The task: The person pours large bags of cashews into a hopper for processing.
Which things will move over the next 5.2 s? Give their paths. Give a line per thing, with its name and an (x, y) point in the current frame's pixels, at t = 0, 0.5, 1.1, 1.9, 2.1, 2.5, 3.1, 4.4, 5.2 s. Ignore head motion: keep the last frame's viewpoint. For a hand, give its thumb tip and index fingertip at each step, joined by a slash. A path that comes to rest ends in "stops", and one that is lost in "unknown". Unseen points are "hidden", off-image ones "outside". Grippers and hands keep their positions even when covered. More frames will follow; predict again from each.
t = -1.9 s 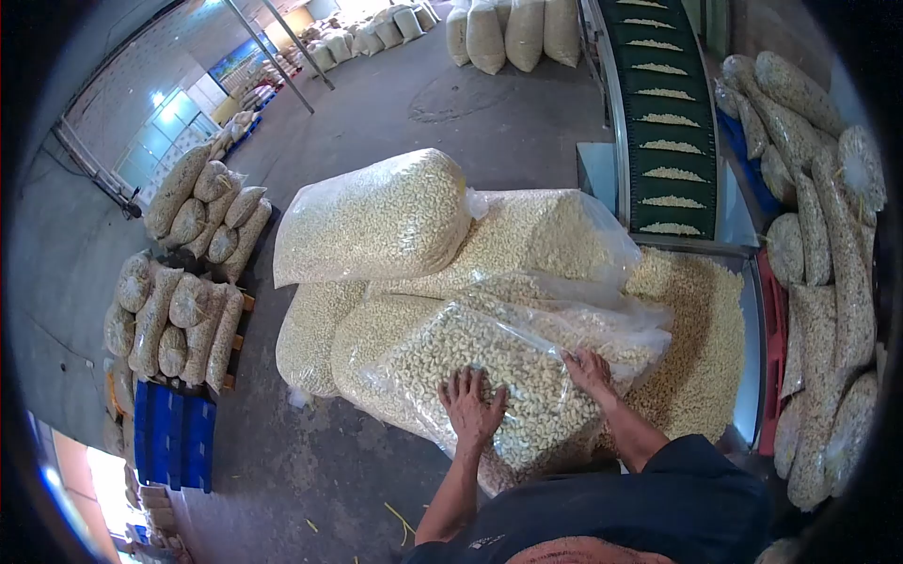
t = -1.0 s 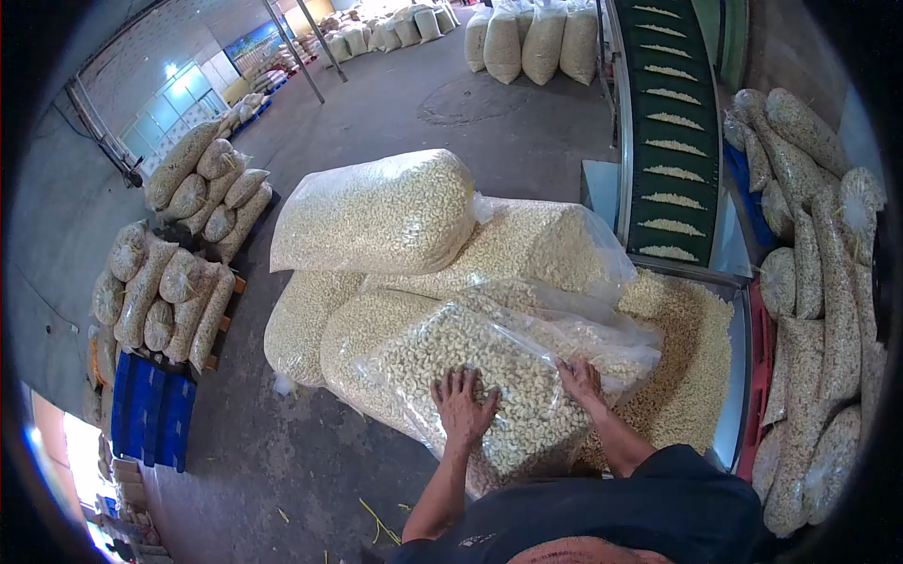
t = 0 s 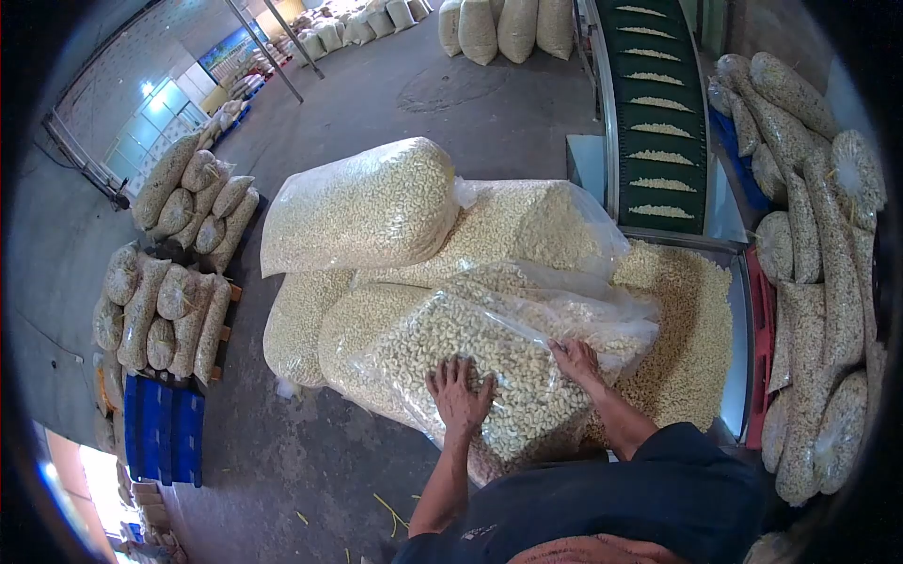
open clear plastic bag of cashews: (497, 367) (496, 368) (497, 367) (494, 369) (495, 368) (494, 366) (494, 368) (476, 378) (478, 373)
right hand: (552, 343)/(565, 352) (552, 343)/(565, 353) (552, 344)/(564, 353) (552, 344)/(565, 353) (552, 342)/(565, 354) (551, 344)/(565, 355) (552, 344)/(564, 352) (548, 341)/(558, 340) (557, 333)/(567, 330)

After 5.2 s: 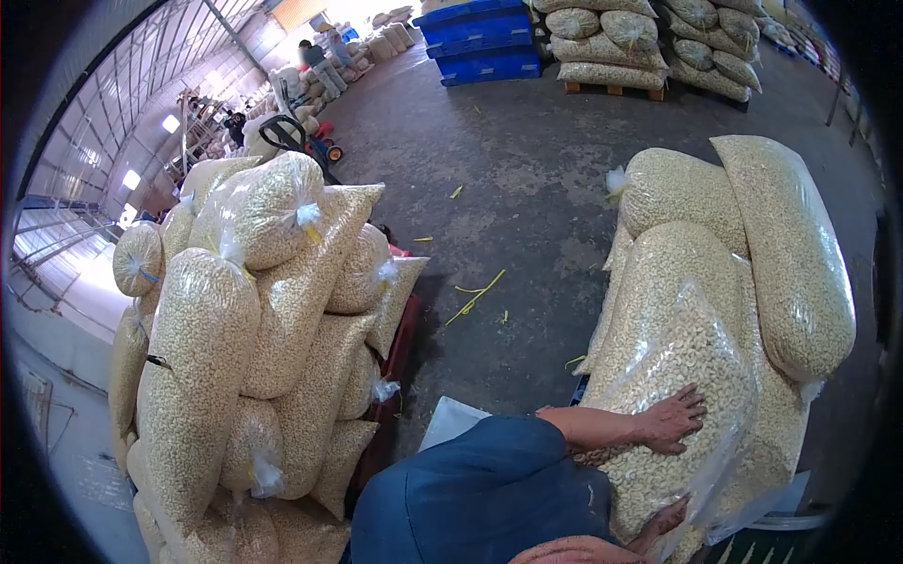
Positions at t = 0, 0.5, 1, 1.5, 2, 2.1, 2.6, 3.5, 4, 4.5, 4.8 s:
open clear plastic bag of cashews: (677, 427) (677, 427) (677, 428) (677, 429) (678, 428) (679, 428) (676, 428) (680, 431) (672, 438) (691, 472) (687, 462)

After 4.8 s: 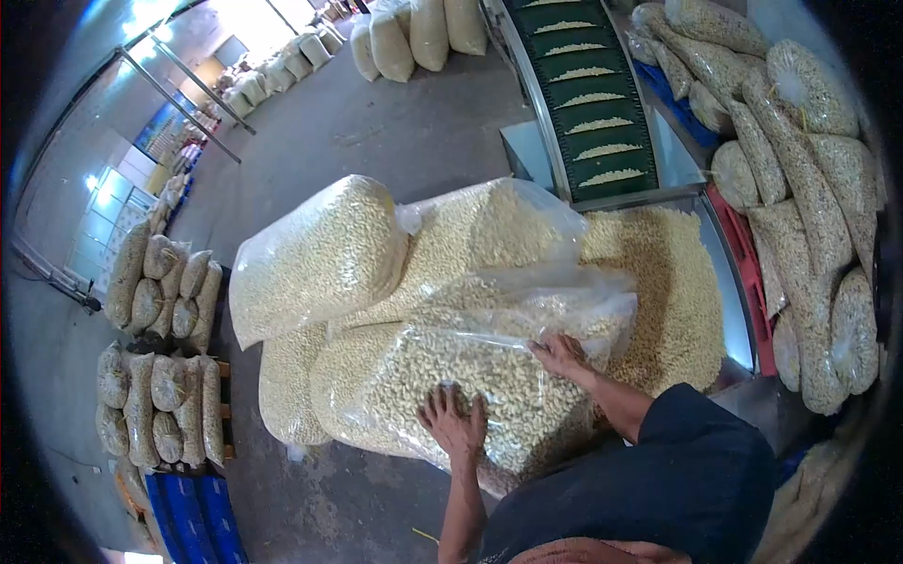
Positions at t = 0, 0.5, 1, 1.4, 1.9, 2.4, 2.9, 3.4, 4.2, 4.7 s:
open clear plastic bag of cashews: (491, 378) (482, 379) (493, 382) (476, 385) (472, 401) (467, 398) (467, 397) (462, 399) (475, 388) (468, 394)
right hand: (530, 346)/(547, 351) (530, 345)/(546, 352) (533, 347)/(547, 351) (538, 344)/(537, 340) (532, 343)/(537, 335) (532, 345)/(533, 339) (533, 335)/(543, 336) (525, 344)/(538, 347) (551, 330)/(537, 318) (529, 335)/(544, 332)

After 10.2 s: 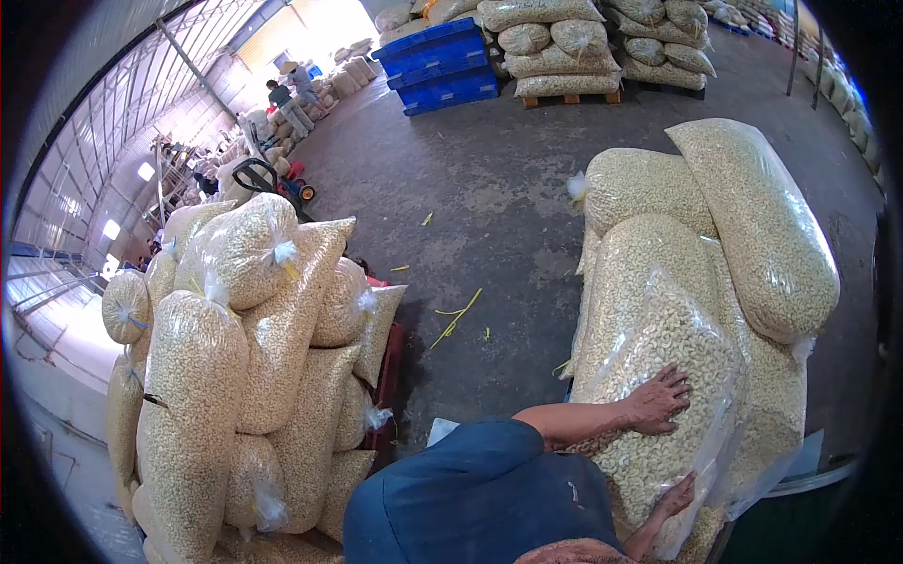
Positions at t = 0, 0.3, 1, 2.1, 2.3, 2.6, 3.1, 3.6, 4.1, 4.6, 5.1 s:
open clear plastic bag of cashews: (667, 410) (667, 410) (667, 411) (662, 409) (658, 400) (656, 401) (660, 434) (671, 463) (684, 467) (677, 504) (676, 508)
left hand: (671, 430)/(686, 404) (672, 430)/(686, 404) (671, 429)/(685, 403) (666, 428)/(679, 405) (661, 437)/(675, 409) (660, 443)/(679, 414) (657, 353)/(654, 327) (670, 304)/(669, 313) (690, 316)/(696, 321) (711, 371)/(712, 360) (729, 454)/(737, 434)
right hand: (696, 472)/(687, 479) (696, 471)/(687, 478) (696, 471)/(686, 476) (692, 471)/(687, 478) (692, 470)/(691, 473) (689, 471)/(694, 468) (671, 496)/(676, 494) (689, 502)/(675, 507) (687, 510)/(677, 510) (625, 562)/(615, 557) (633, 548)/(638, 557)

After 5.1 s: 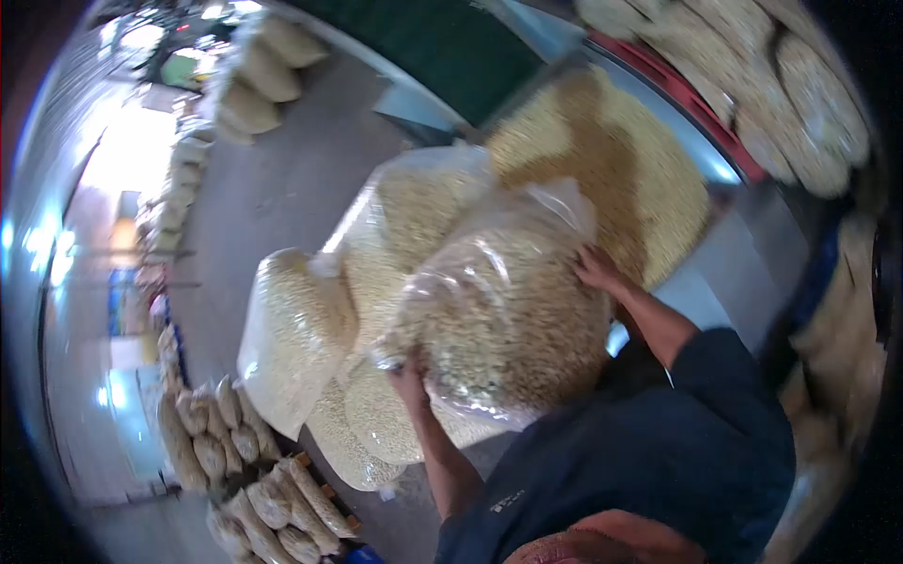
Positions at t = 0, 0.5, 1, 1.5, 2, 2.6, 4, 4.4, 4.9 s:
open clear plastic bag of cashews: (501, 303) (515, 320) (546, 316) (593, 294) (572, 270) (585, 267) (620, 330) (632, 333) (636, 323)
left hand: (413, 347)/(400, 342) (427, 320)/(429, 317) (550, 381)/(549, 377) (569, 359)/(563, 360) (587, 345)/(582, 341) (625, 337)/(610, 331) (667, 467)/(662, 465) (701, 439)/(700, 436) (693, 403)/(685, 404)
right hand: (571, 265)/(574, 244) (583, 319)/(587, 309) (598, 336)/(603, 315) (618, 365)/(624, 326) (583, 364)/(585, 346) (627, 351)/(621, 341) (656, 355)/(643, 344) (674, 363)/(654, 336) (679, 328)/(665, 320)

